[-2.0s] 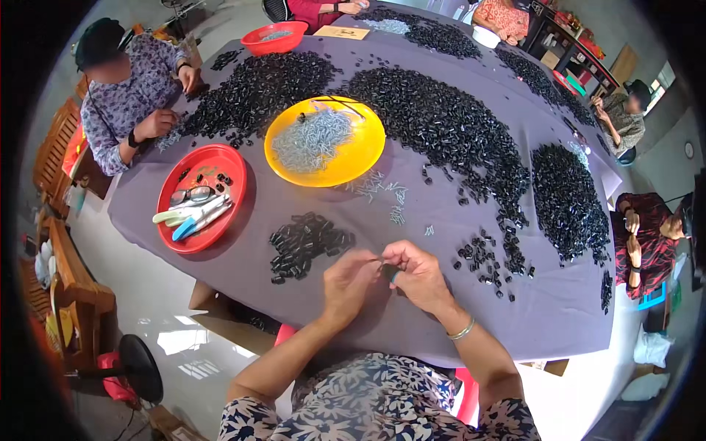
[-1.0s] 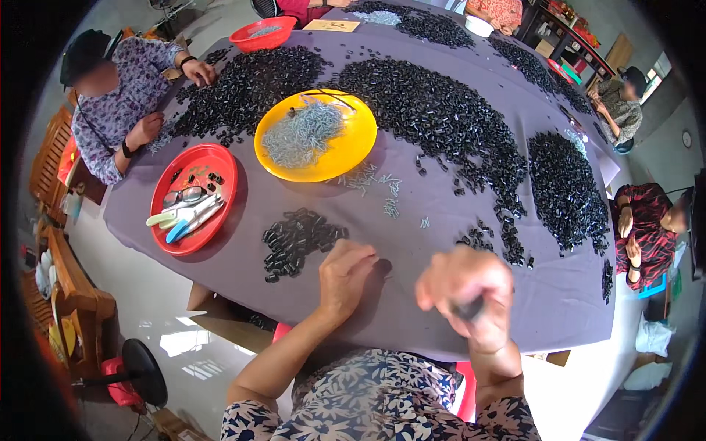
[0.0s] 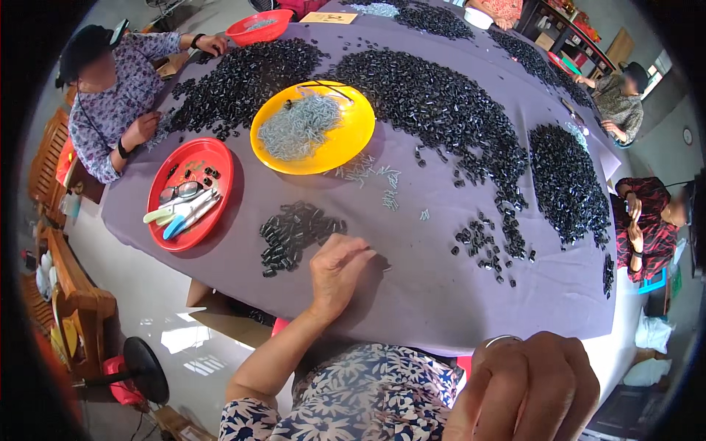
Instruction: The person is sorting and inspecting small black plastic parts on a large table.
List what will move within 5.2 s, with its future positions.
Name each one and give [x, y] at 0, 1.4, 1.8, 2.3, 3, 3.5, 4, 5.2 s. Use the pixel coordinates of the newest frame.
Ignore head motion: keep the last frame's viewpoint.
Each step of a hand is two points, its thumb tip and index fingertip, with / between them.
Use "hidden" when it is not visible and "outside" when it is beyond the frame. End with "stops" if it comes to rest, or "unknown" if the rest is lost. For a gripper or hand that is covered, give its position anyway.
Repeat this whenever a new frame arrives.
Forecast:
small black plastic part: hidden hidden hidden hidden hidden hidden [471, 215] [388, 246]
right hand: [571, 440]/outside [385, 244]/[379, 239] [389, 246]/[378, 242] [388, 243]/[375, 232] [448, 208]/[438, 201] [410, 202]/[402, 196] [473, 217]/[468, 210] [411, 247]/[392, 237]

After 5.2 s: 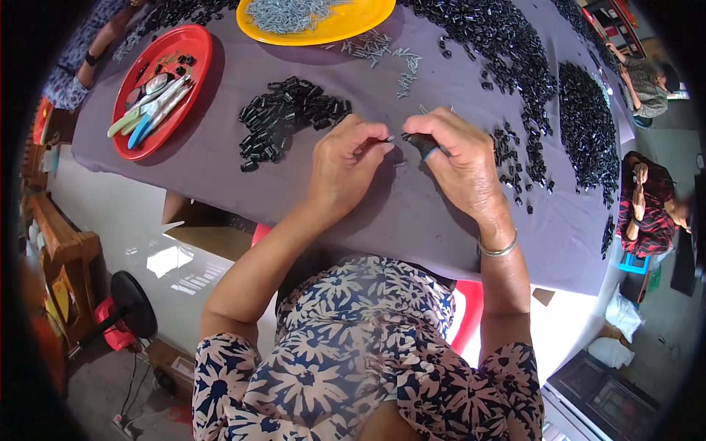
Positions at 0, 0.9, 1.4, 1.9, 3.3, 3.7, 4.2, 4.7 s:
small black plastic part: [389, 139] [386, 137] [385, 158] [381, 147] hidden hidden hidden hidden
small black plastic part: [406, 137] [393, 140] [389, 159] [385, 149] hidden hidden hidden hidden
left hand: [385, 147]/[384, 134] [385, 146]/[377, 114] [377, 164]/[376, 117] [378, 159]/[375, 111] [237, 165]/[239, 141] [185, 176]/[182, 161] [374, 182]/[376, 165] [403, 168]/[409, 158]
right hand: [433, 143]/[414, 126] [418, 144]/[398, 131] [408, 160]/[389, 154] [391, 146]/[387, 144] [463, 196]/[467, 200] [465, 173]/[461, 169] [504, 194]/[502, 192] [495, 159]/[490, 141]

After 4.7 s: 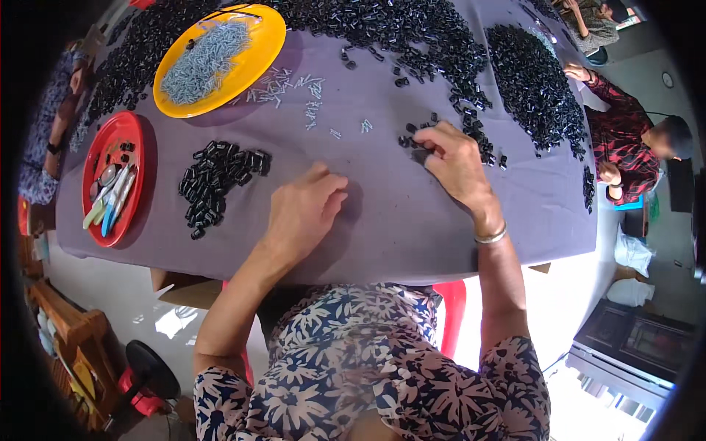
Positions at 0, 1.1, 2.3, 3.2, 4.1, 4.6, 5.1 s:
small black plastic part: hidden [445, 118] [321, 163] [321, 164] [319, 165] [323, 166] [306, 164]
left hand: [336, 195]/[337, 184] [324, 187]/[325, 174] [325, 180]/[324, 158] [322, 174]/[325, 164] [321, 175]/[323, 168] [321, 173]/[322, 163] [310, 179]/[315, 167]
right hand: [434, 154]/[422, 138] [460, 126]/[449, 117] [329, 163]/[321, 163] [338, 164]/[333, 159] [332, 166]/[326, 161] [331, 152]/[323, 149] [313, 161]/[317, 165]

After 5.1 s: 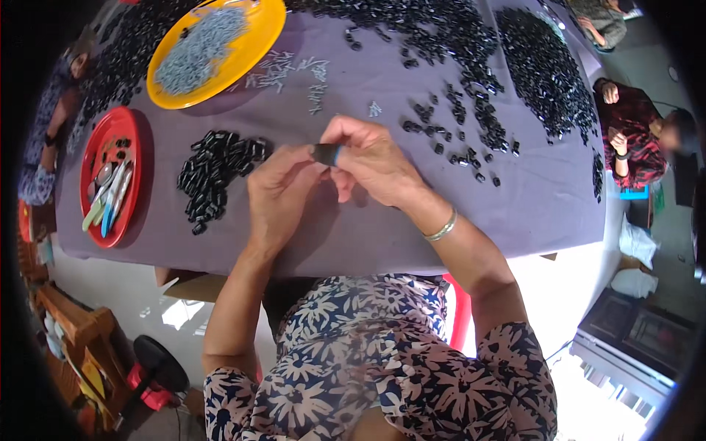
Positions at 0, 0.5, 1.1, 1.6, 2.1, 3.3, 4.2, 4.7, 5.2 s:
small black plastic part: [312, 151] [316, 154] [323, 157] [338, 166] [339, 159] [341, 160] [334, 182] [326, 179] [326, 167]
small black plastic part: hidden hidden hidden hidden [424, 125] [345, 156] [338, 182] [329, 179] [328, 168]
left hand: [317, 166]/[322, 153] [316, 166]/[318, 154] [321, 169]/[318, 157] [335, 174]/[334, 167] [338, 168]/[337, 161] [341, 171]/[338, 163] [327, 188]/[327, 140] [320, 192]/[317, 134] [319, 180]/[314, 143]
right hand: [319, 148]/[324, 151] [341, 152]/[327, 143] [460, 131]/[450, 118] [447, 132]/[436, 121] [444, 139]/[429, 125] [353, 159]/[344, 150] [352, 176]/[336, 170] [341, 177]/[339, 172] [356, 176]/[344, 169]

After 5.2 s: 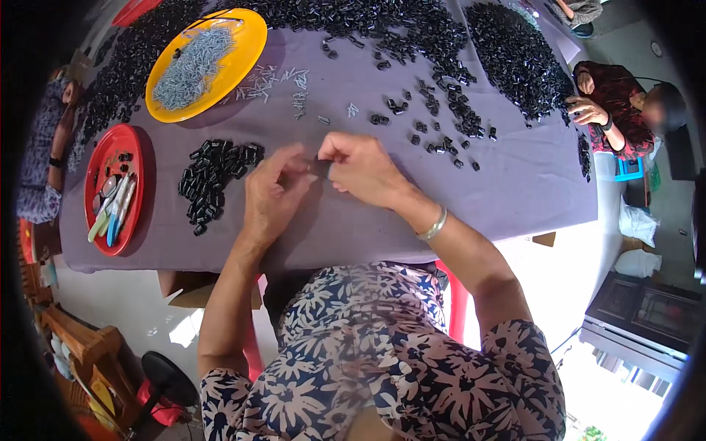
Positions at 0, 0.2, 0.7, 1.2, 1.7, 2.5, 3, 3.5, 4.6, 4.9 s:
small black plastic part: [311, 168] [267, 168] hidden hidden hidden hidden hidden hidden hidden hidden
small black plastic part: [313, 168] [270, 168] hidden hidden hidden hidden hidden hidden hidden hidden
small black plastic part: hidden hidden [424, 128] [349, 177] [321, 172] [319, 168] [312, 165] [311, 164] [303, 174] [305, 172]
left hand: [306, 180]/[299, 146] [268, 176]/[265, 163] [321, 181]/[321, 169] [340, 189]/[335, 169] [317, 179]/[315, 165] [317, 178]/[317, 168] [314, 173]/[309, 161] [314, 171]/[306, 160] [301, 180]/[300, 173] [298, 178]/[299, 169]
right hand: [339, 173]/[328, 168] [417, 147]/[400, 127] [438, 130]/[429, 122] [370, 166]/[360, 162] [352, 109]/[341, 105] [339, 110]/[337, 104] [336, 132]/[318, 127] [319, 157]/[310, 154] [318, 172]/[308, 169] [310, 170]/[308, 169]

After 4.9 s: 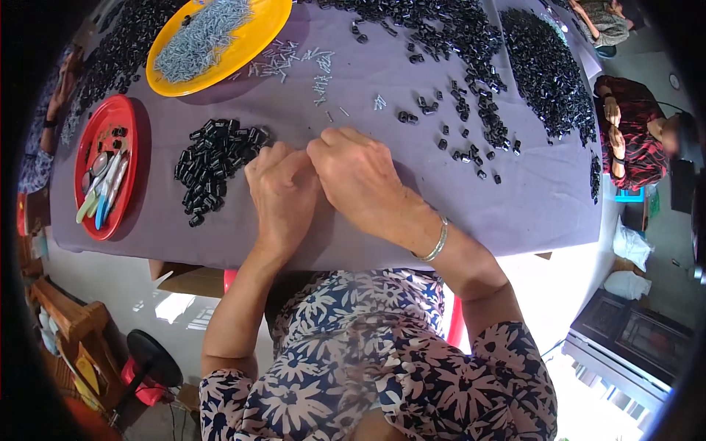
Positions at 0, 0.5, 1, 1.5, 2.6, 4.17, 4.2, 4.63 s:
small black plastic part: [320, 165] [323, 160] [326, 161] [333, 157] [326, 162] [263, 152] [260, 150] hidden
small black plastic part: hidden hidden [424, 103] [351, 151] [331, 163] [266, 151] [262, 149] hidden
left hand: [311, 170]/[314, 161] [319, 171]/[316, 163] [324, 170]/[319, 163] [328, 167]/[325, 159] [325, 168]/[324, 158] [255, 158]/[254, 152] [253, 156]/[251, 149] [342, 180]/[342, 169]
right hand: [327, 163]/[325, 163] [410, 133]/[390, 118] [446, 109]/[433, 98] [375, 153]/[357, 145] [351, 166]/[330, 160] [467, 104]/[453, 89] [465, 101]/[450, 87] [446, 94]/[439, 92]

